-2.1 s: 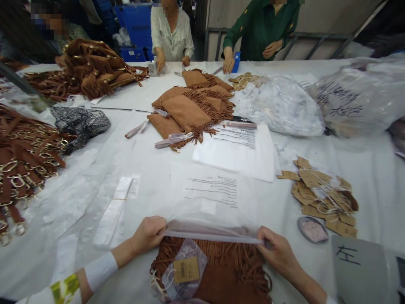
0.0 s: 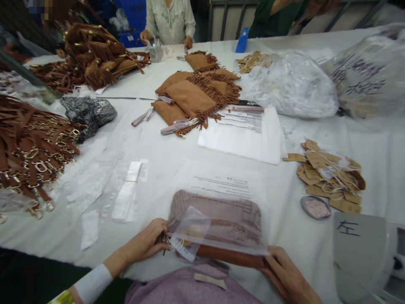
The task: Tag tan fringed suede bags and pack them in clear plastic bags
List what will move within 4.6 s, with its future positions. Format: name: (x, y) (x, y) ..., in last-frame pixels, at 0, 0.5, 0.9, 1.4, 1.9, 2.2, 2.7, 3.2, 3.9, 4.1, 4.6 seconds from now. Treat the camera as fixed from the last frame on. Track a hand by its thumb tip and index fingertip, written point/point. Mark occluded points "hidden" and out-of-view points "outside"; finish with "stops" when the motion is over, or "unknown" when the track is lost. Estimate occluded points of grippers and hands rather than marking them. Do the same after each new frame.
tan fringed suede bag: (215, 228) (215, 217) (215, 210) (214, 199) (200, 222) (188, 224) (178, 251) (193, 243) outside outside outside
clear plastic bag with printed text: (219, 211) (217, 208) (216, 202) (215, 194) (211, 202) (202, 202) (199, 205) (203, 210) (213, 215) (212, 219) (212, 228)
left hand: (168, 245)/(169, 236) (165, 224)/(164, 230) unknown
right hand: (264, 268)/(261, 257) (259, 255)/(253, 244) unknown

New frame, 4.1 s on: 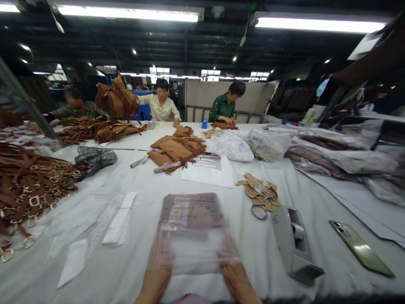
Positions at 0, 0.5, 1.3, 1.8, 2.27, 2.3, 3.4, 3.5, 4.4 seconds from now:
left hand: (168, 248)/(169, 231) (166, 273)/(169, 270) (230, 236)/(231, 222) (166, 229)/(157, 215) (141, 259)/(145, 246) (139, 260)/(143, 245) (152, 240)/(156, 245) (154, 237)/(156, 241) (153, 235)/(151, 241)
right hand: (221, 251)/(219, 234) (238, 279)/(241, 265) (243, 273)/(238, 277) (239, 265)/(238, 259) (247, 277)/(245, 265) (249, 276)/(247, 262) (227, 240)/(223, 241) (226, 236)/(224, 239) (229, 234)/(230, 240)

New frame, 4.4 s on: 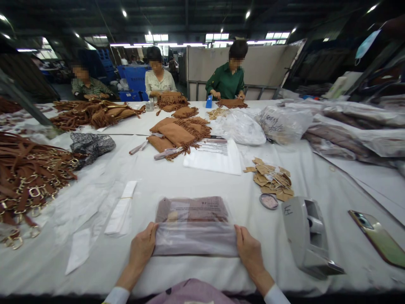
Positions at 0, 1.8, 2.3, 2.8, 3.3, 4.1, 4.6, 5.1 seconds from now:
clear plastic bag with printed text: (195, 227) (186, 234) (187, 235) (190, 235) (192, 231) (193, 229) stops
strip of clear tape: hidden hidden (340, 266) (330, 299) (237, 243) (219, 211) (213, 222) hidden
left hand: (155, 227)/(154, 231) (214, 255)/(220, 238) (214, 255)/(220, 238) (216, 256)/(221, 237) (218, 258)/(221, 235) (218, 258)/(222, 236) (213, 258)/(216, 233) (164, 242)/(164, 225)
right hand: (237, 229)/(236, 233) (347, 265)/(336, 266) (352, 282)/(346, 282) (324, 292)/(321, 298) (242, 243)/(240, 248) (217, 211)/(219, 206) (213, 222)/(214, 229) (265, 232)/(263, 233)

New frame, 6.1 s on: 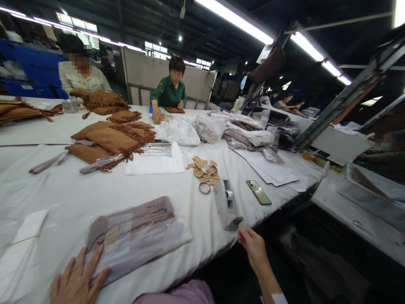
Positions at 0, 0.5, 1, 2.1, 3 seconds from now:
tan fringed suede bag: (131, 236) (131, 236) (131, 236) (137, 227) hidden
clear plastic bag with printed text: (136, 240) (146, 231) (139, 235) (138, 231) hidden
strip of clear tape: (238, 225) (215, 222) (96, 245) hidden hidden
left hand: (100, 270)/(101, 249) (105, 261)/(102, 241) (100, 257)/(97, 238) (92, 255)/(69, 244) unknown
right hand: (241, 226)/(239, 230) (213, 224)/(215, 227) (104, 245)/(110, 246) (156, 195)/(161, 190) unknown

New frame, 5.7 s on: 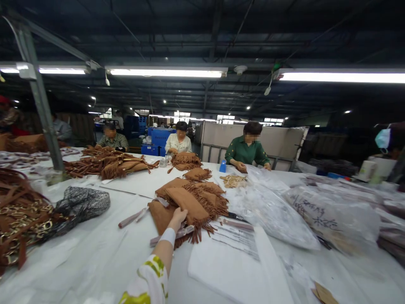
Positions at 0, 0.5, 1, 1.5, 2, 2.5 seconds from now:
tan fringed suede bag: (187, 206) (209, 257) outside outside outside outside
left hand: (193, 203)/(193, 203) (196, 244)/(194, 242) outside outside outside unknown

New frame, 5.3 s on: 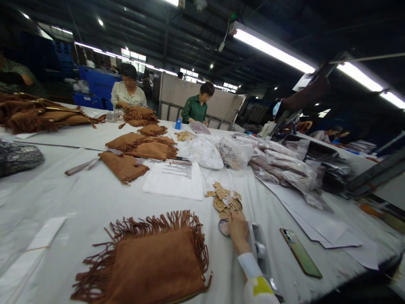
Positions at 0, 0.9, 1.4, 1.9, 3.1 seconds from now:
kraft paper hang tag: hidden (195, 213) (136, 280) (124, 291) outside
right hand: (231, 215)/(228, 215) (218, 199)/(216, 199) (151, 256)/(147, 248) (128, 284)/(128, 267) outside/(118, 280)

